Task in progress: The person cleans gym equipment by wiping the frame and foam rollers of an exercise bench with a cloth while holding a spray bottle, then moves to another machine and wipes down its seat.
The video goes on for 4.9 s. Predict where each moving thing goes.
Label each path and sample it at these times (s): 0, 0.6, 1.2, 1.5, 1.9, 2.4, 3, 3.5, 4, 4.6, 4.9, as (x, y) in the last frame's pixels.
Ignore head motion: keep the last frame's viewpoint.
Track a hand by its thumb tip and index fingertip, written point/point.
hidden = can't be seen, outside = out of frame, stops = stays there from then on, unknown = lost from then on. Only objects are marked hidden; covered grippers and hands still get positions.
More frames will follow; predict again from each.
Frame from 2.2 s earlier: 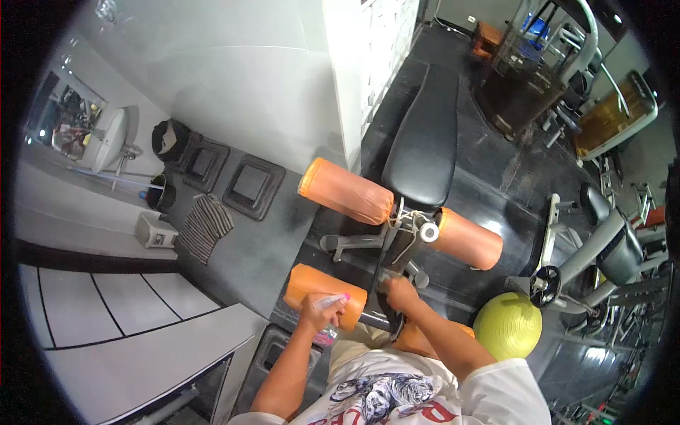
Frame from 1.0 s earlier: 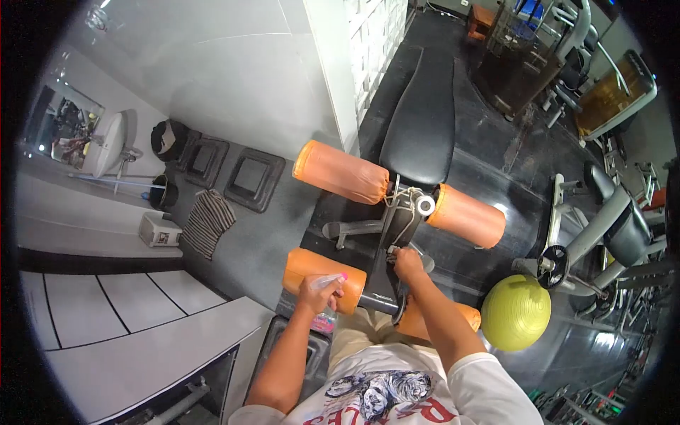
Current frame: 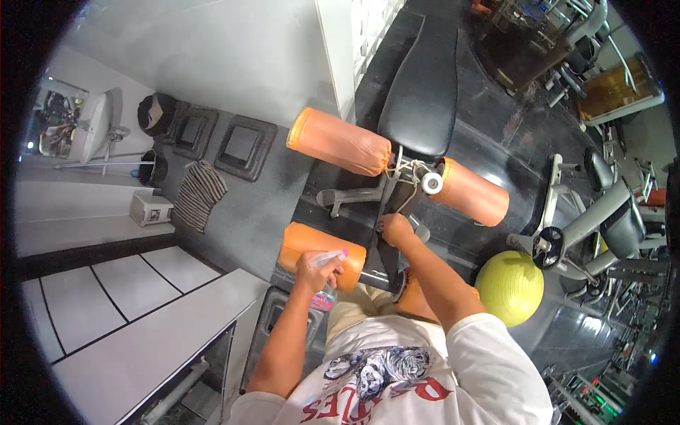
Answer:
clear spray bottle with pink nozzle: (324, 285) (324, 282) (323, 282) (322, 284) (323, 279) (312, 302) (332, 352) (451, 412) outside (550, 414) (559, 408)
gray cleaning cloth: (381, 225) (366, 223) (382, 233) (385, 240) (377, 265) (378, 278) (399, 346) (475, 402) outside (537, 423) (547, 413)
left hand: (342, 254)/(343, 260) (340, 255)/(342, 260) (339, 255)/(342, 259) (339, 254)/(341, 258) (341, 241)/(345, 246) (322, 266)/(330, 267) (353, 349)/(355, 341) (465, 411)/(464, 407) outside (550, 417)/(548, 416) (560, 410)/(558, 409)
right hand: (388, 229)/(384, 225) (370, 232)/(369, 230) (388, 247)/(381, 235) (392, 249)/(385, 239) (379, 277)/(376, 268) (373, 297)/(371, 284) (394, 349)/(399, 341) (469, 404)/(477, 398) outside (534, 424)/(539, 420) (545, 415)/(549, 411)

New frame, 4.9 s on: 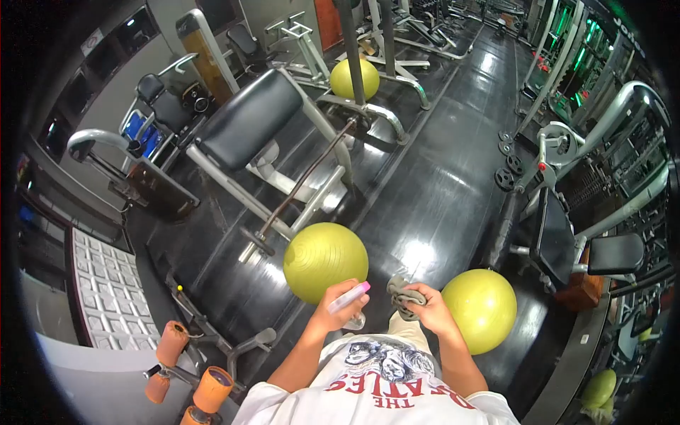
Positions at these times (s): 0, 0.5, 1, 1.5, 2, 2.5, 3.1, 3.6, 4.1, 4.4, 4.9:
clear spray bottle with pink nozzle: (352, 306) (411, 200) (371, 119) (324, 102) (311, 85) (279, 86) (204, 75) (196, 97) (195, 99) (195, 99) (198, 128)
gray cleaning cloth: (404, 297) (451, 193) (408, 120) (352, 99) (330, 73) (308, 82) (238, 61) (220, 92) (224, 104) (219, 115) (226, 123)
left hand: (365, 299)/(363, 301) (416, 191)/(415, 194) (375, 113)/(375, 117) (324, 95)/(325, 100) (310, 79)/(311, 84) (278, 83)/(279, 86) (204, 72)/(204, 76) (198, 94)/(198, 96) (197, 94)/(196, 100) (196, 94)/(195, 102) (204, 125)/(202, 127)
right hand: (403, 304)/(402, 292) (452, 201)/(448, 191) (410, 127)/(405, 121) (355, 102)/(348, 99) (332, 75)/(325, 73) (309, 81)/(304, 82) (238, 60)/(235, 61) (221, 92)/(219, 92) (227, 101)/(223, 105) (223, 113)/(219, 114) (231, 123)/(224, 121)

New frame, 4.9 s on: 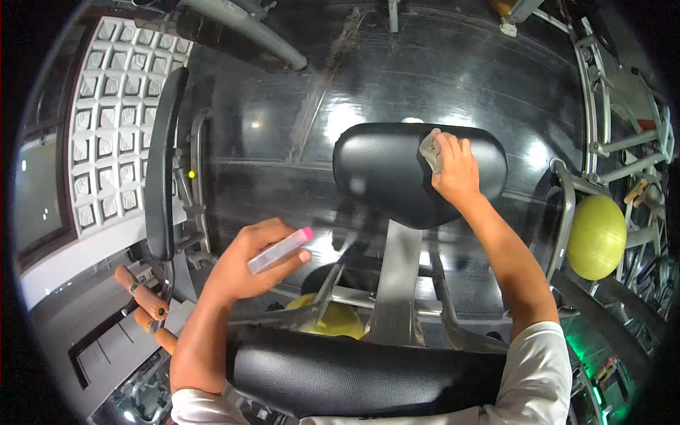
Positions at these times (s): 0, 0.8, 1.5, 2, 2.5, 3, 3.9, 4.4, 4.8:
clear spray bottle with pink nozzle: (278, 253) (259, 241) (261, 240) (251, 241) (260, 246) (252, 244) (262, 243) (263, 247) (268, 249)
gray cleaning cloth: (431, 151) (429, 152) (388, 136) (342, 189) (353, 169) (353, 174) (377, 136) (368, 131) (343, 205)
left hand: (307, 259)/(295, 249) (283, 240)/(263, 242) (281, 241)/(260, 245) (274, 243)/(250, 244) (286, 245)/(263, 246) (281, 244)/(259, 241) (289, 247)/(270, 242) (293, 252)/(273, 245) (298, 254)/(277, 246)
right hand: (441, 168)/(435, 140) (438, 168)/(431, 144) (405, 146)/(390, 125) (352, 198)/(346, 189) (367, 175)/(351, 161) (368, 177)/(358, 160) (383, 154)/(374, 137) (383, 146)/(368, 124) (355, 216)/(342, 212)

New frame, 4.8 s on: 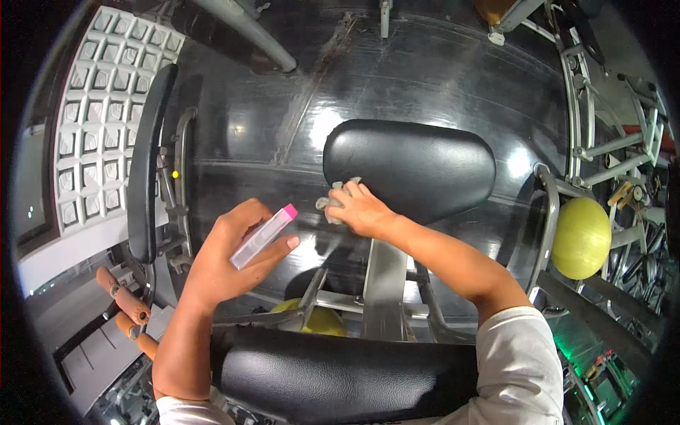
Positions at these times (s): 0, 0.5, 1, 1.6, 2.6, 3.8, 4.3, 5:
clear spray bottle with pink nozzle: (262, 238) (262, 231) (270, 237) (266, 238) (260, 235) (257, 232) (251, 233) (244, 232)
gray cleaning cloth: (334, 202) (345, 168) (351, 156) (349, 165) (369, 114) (366, 114) (333, 150) (375, 111)
left hand: (295, 243)/(272, 235) (293, 231)/(275, 229) (301, 241)/(284, 234) (297, 243)/(282, 235) (292, 237)/(274, 230) (281, 237)/(270, 227) (281, 236)/(266, 225) (276, 235)/(261, 224)
right hand: (346, 213)/(332, 209) (348, 194)/(340, 185) (357, 175)/(347, 165) (358, 191)/(348, 180) (379, 132)/(368, 114) (372, 127)/(365, 109) (345, 161)/(331, 151) (386, 127)/(373, 110)

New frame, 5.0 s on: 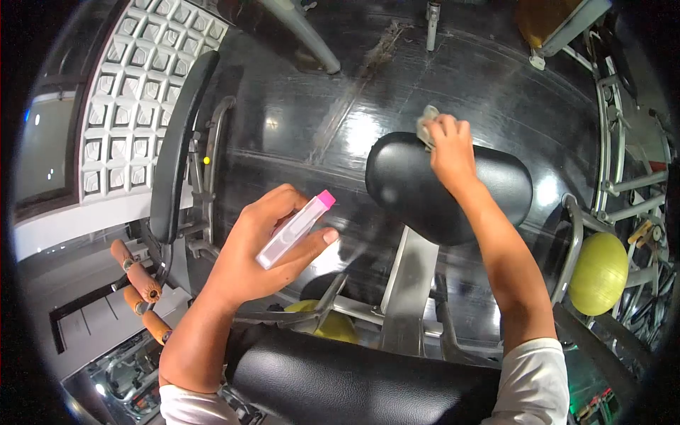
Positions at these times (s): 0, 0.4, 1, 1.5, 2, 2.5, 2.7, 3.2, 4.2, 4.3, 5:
gray cleaning cloth: (427, 125) (382, 216) (383, 230) (401, 200) (425, 174) (452, 130) (427, 172) (441, 140) (392, 208) (396, 192) (432, 145)
left hand: (327, 240)/(312, 226) (330, 244)/(318, 228) (329, 239)/(313, 227) (337, 249)/(324, 234) (339, 247)/(325, 235) (326, 245)/(316, 230) (328, 244)/(318, 231) (324, 244)/(311, 231) (327, 248)/(317, 233) stops
right hand: (435, 143)/(426, 123) (388, 232)/(380, 225) (392, 233)/(382, 228) (404, 222)/(399, 218) (425, 188)/(421, 177) (455, 145)/(445, 125) (426, 194)/(419, 185) (451, 153)/(443, 125) (399, 229)/(387, 219) (408, 209)/(394, 195) (438, 165)/(428, 143)

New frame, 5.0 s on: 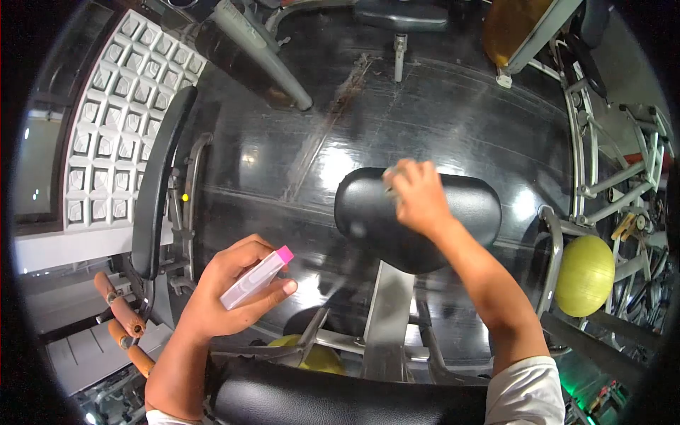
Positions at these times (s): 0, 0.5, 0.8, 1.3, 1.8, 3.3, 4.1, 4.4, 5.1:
clear spray bottle with pink nozzle: (255, 279) (251, 278) (253, 279) (253, 275) (256, 274) (293, 294) (291, 290) (297, 290) (302, 293)
gray cleaning cloth: (393, 178) (367, 232) (408, 203) (418, 174) (399, 195) (463, 191) (384, 260) (474, 186) (464, 188)
left hand: (291, 287)/(281, 274) (289, 289)/(278, 274) (290, 288)/(279, 272) (290, 279)/(274, 270) (287, 275)/(273, 270) (323, 298)/(299, 296) (320, 294)/(299, 291) (328, 296)/(306, 291) (332, 300)/(313, 293)
right hand: (400, 198)/(389, 177) (380, 253)/(365, 239) (406, 231)/(395, 218) (423, 190)/(415, 172) (407, 209)/(397, 195) (467, 198)/(469, 179) (392, 278)/(384, 275) (479, 198)/(479, 175) (471, 197)/(468, 171)

